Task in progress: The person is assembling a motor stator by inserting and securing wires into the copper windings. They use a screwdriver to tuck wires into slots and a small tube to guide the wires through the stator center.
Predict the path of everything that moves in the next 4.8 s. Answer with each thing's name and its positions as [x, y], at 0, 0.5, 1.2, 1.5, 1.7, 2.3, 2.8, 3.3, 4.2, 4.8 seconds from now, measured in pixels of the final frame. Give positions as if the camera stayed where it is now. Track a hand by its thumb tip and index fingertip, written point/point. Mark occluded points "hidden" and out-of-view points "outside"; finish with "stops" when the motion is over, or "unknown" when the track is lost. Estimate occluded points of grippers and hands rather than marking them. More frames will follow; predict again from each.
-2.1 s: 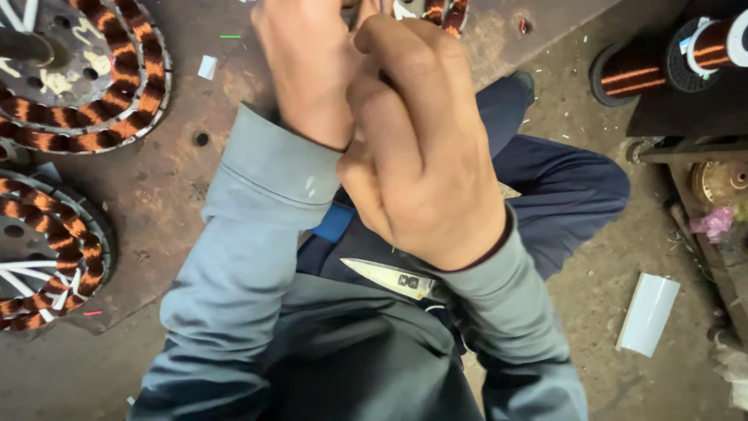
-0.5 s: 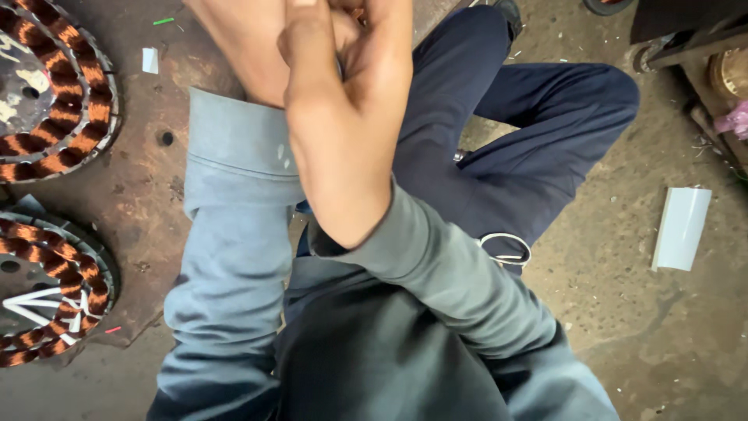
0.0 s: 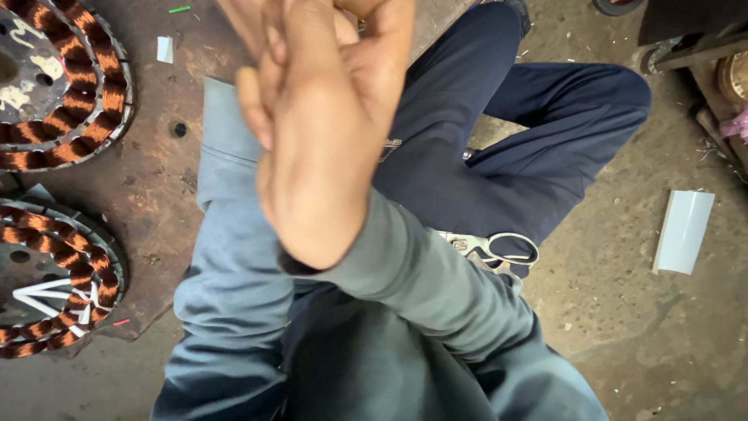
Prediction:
black-handled screwdriver: [326, 39] [289, 8] hidden hidden hidden hidden hidden hidden hidden hidden
right hand: [310, 19]/[317, 47] outside outside outside unknown

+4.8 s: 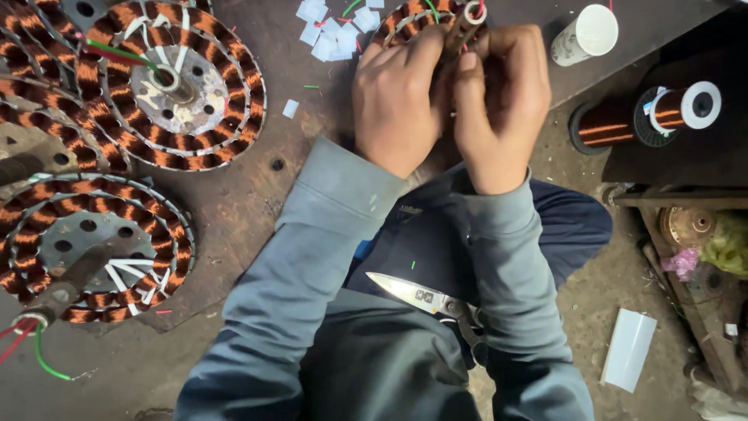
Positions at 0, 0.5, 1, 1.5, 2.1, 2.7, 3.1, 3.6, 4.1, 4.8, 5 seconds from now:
small copper-wound stator with hollow shaft: [429, 63] [431, 70] [427, 66] [434, 65] [435, 69] [435, 73] [431, 65] [440, 77] [448, 77] [441, 80] [443, 86]
red lead wire: [480, 7] [458, 9] [482, 24] [507, 44] [508, 48] [507, 46] [477, 14] [498, 9] [512, 4] [506, 6] [509, 19]
left hand: [455, 62]/[441, 32] [449, 64]/[436, 39] [445, 75]/[441, 37] [464, 73]/[458, 42] [468, 72]/[460, 42] [456, 79]/[465, 46] [435, 68]/[436, 15] [439, 117]/[431, 91] [433, 118]/[438, 72] [431, 88]/[424, 75] [433, 108]/[424, 78]
right hand: [470, 60]/[479, 68] [492, 56]/[502, 54] [471, 60]/[482, 69] [497, 81]/[496, 83] [490, 94]/[497, 91] [508, 65]/[500, 90] [476, 69]/[482, 65] [489, 57]/[491, 53] [497, 56]/[505, 52] [476, 73]/[480, 64] [477, 68]/[480, 59]

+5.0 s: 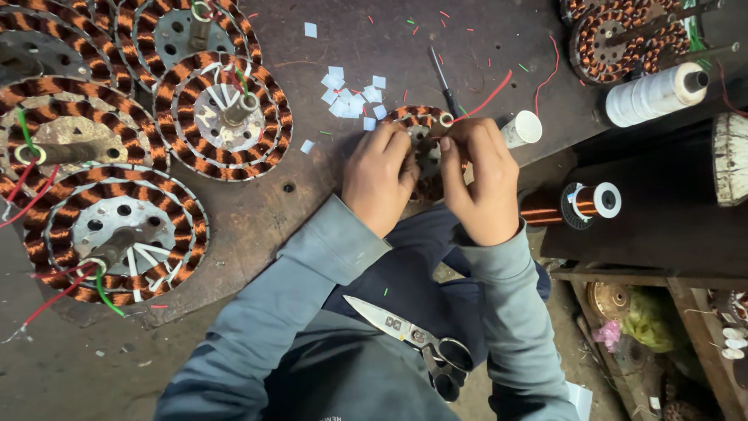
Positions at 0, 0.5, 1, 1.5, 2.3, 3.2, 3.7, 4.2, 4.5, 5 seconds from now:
red lead wire: [469, 113] [470, 108] [472, 111] [464, 109] [455, 99] [465, 92] [492, 131] [491, 133] [498, 142] [487, 147]
left hand: [412, 167]/[408, 144] [403, 157]/[404, 128] [401, 158]/[409, 141] [396, 156]/[407, 136] [396, 153]/[407, 116] [408, 157]/[406, 125] [428, 167]/[424, 156] [436, 163]/[438, 152] [470, 183]/[482, 167] [425, 167]/[425, 157]
right hand: [447, 141]/[449, 136] [448, 135]/[451, 140] [454, 132]/[448, 142] [450, 129]/[449, 137] [464, 103]/[460, 115] [474, 121]/[472, 132] [450, 151]/[466, 118] [449, 156]/[467, 124] stops

